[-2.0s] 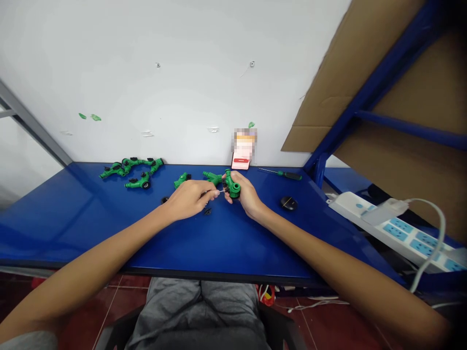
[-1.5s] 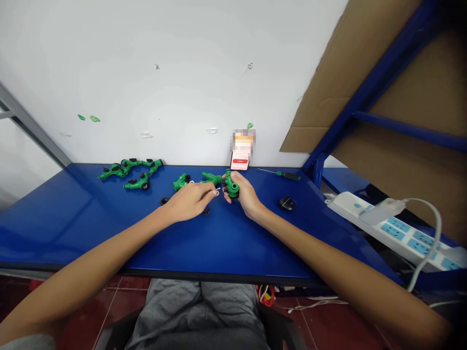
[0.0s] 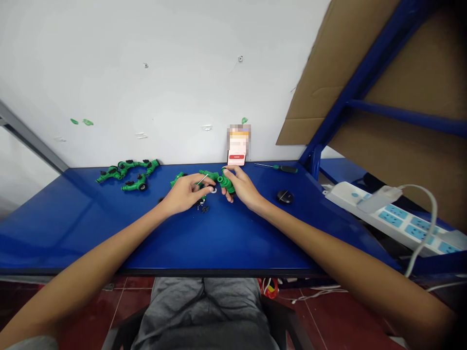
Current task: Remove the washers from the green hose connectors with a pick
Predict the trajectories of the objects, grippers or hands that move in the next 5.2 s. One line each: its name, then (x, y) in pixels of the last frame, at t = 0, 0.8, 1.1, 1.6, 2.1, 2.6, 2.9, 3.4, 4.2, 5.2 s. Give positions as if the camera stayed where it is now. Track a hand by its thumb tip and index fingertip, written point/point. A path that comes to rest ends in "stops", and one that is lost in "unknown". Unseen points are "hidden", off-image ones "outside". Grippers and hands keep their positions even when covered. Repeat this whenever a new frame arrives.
green Y-shaped hose connector: (225, 184) (227, 183) (227, 183) (228, 184) (228, 183) (234, 195) (231, 196) (230, 195) (231, 196) (232, 182)
thin metal pick: (201, 181) (195, 176) (194, 176) (195, 176) (196, 177) (191, 173) (190, 172) (192, 173) (191, 171) (201, 182)
small black ring cap: hidden (208, 181) (208, 180) (210, 180) (209, 181) (208, 178) (208, 175) (210, 178) (207, 179) (197, 190)
left hand: (213, 189)/(215, 183) (209, 183)/(212, 173) (209, 180)/(211, 173) (214, 183)/(213, 180) (214, 189)/(212, 183) (211, 180)/(210, 175) (213, 181)/(209, 175) (214, 184)/(211, 177) (211, 179)/(207, 174) (205, 191)/(210, 188)
right hand: (221, 168)/(222, 169) (222, 167)/(223, 169) (223, 167)/(223, 168) (222, 168)/(221, 170) (221, 168)/(222, 170) (216, 179)/(222, 185) (211, 181)/(211, 177) (210, 182)/(213, 182) (213, 184)/(215, 186) (229, 174)/(227, 169)

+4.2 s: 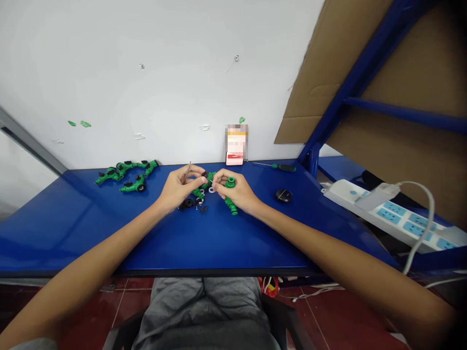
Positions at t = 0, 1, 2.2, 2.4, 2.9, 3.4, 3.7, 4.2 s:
green Y-shaped hose connector: (229, 195) (230, 182) (224, 182) (223, 180) (226, 176) (228, 175) (223, 182) (224, 185)
thin metal pick: (188, 171) (199, 182) (206, 181) (198, 180) (194, 178) (191, 178) (186, 175) (183, 174)
small black ring cap: (205, 179) (195, 190) hidden hidden hidden hidden hidden hidden
left hand: (208, 179)/(204, 174) (203, 191)/(208, 188) (211, 185)/(215, 179) (211, 187)/(213, 178) (208, 185)/(208, 178) (211, 184)/(208, 183) (209, 181)/(207, 177) (208, 181)/(205, 175)
right hand: (210, 184)/(213, 186) (227, 174)/(225, 169) (217, 170)/(220, 173) (216, 168)/(225, 171) (218, 170)/(222, 169) (224, 168)/(225, 171) (214, 186)/(216, 178) (218, 184)/(210, 176)

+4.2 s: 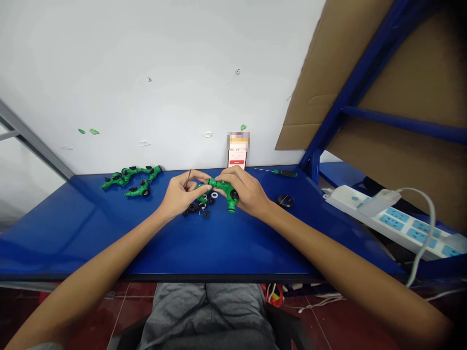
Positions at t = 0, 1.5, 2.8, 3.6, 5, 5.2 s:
green Y-shaped hose connector: (227, 191) (233, 178) (224, 182) (223, 183) (234, 175) (231, 180)
thin metal pick: (188, 180) hidden (188, 183) (189, 183) (204, 180) (206, 184)
left hand: (212, 187)/(209, 181) (210, 192)/(208, 184) (207, 185)/(206, 180) (204, 185)/(201, 186) (204, 183)/(211, 180) (209, 186)/(210, 183)
right hand: (221, 190)/(213, 182) (219, 177)/(227, 175) (215, 187)/(214, 177) (213, 187)/(216, 180) (231, 165)/(230, 173) (226, 170)/(228, 177)

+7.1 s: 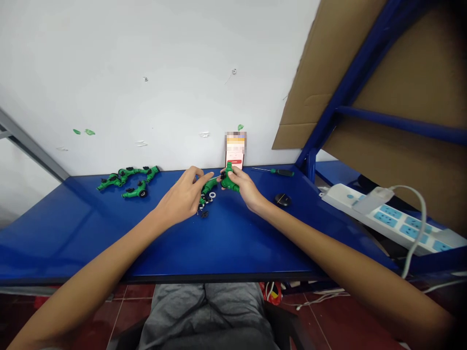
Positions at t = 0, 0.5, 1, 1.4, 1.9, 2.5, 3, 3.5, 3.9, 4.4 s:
green Y-shaped hose connector: (229, 181) (229, 182) (228, 183) (228, 182) (230, 179) (227, 184) (228, 183) (231, 175) (234, 173) (232, 171)
left hand: (200, 187)/(214, 177) (202, 185)/(208, 179) (201, 186)/(207, 182) (203, 183)/(208, 183) (202, 179)/(208, 190) (202, 189)/(202, 185) (204, 190)/(205, 191) (204, 179)/(204, 189) (198, 183)/(197, 182) (199, 172)/(200, 189)

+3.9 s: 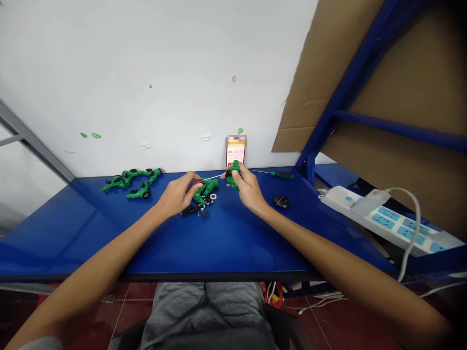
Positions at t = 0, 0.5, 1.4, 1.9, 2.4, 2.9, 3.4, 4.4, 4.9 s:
green Y-shaped hose connector: (233, 175) (232, 173) (229, 177) (230, 177) (230, 178) (229, 183) stops
left hand: (199, 185)/(198, 183) (200, 174)/(201, 191) (199, 181)/(195, 189) (197, 177)/(194, 191) (200, 180)/(196, 188) (200, 182)/(197, 183) (200, 182)/(195, 181) (198, 180)/(192, 188) (201, 183)/(194, 188)
right hand: (229, 168)/(224, 170) (227, 170)/(222, 172) (225, 173)/(222, 175) (225, 172)/(222, 174) (226, 172)/(223, 174) (225, 174)/(222, 177) stops

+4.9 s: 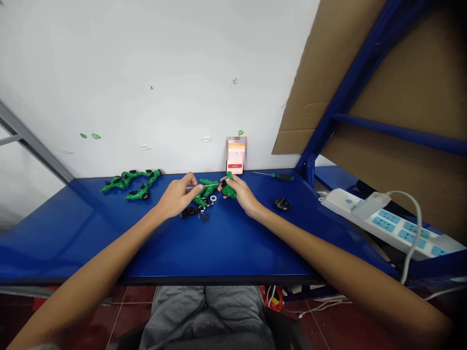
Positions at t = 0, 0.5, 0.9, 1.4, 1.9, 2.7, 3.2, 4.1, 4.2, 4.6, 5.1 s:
green Y-shaped hose connector: (228, 188) (228, 187) (226, 187) (223, 186) (220, 185) (219, 186) (219, 186) (218, 186) (217, 188) (216, 189) (225, 182)
thin metal pick: (207, 186) (207, 187) (207, 190) (208, 193) (207, 193) (205, 195) stops
left hand: (201, 185)/(194, 190) (205, 187)/(198, 191) (205, 190)/(199, 197) (206, 195)/(199, 202) (208, 195)/(202, 200) (207, 197)/(206, 199) (208, 197)/(204, 201) (208, 196)/(205, 199) (210, 198)/(207, 196) (210, 196)/(202, 203) (207, 197)/(203, 201)
right hand: (223, 177)/(222, 181) (221, 180)/(221, 182) (218, 183)/(219, 185) (217, 185)/(217, 187) (217, 187)/(217, 189) (216, 188)/(216, 190) (215, 189)/(216, 191) (214, 190)/(216, 192) (213, 191)/(215, 193) (212, 193)/(213, 193) (220, 183)/(219, 183)

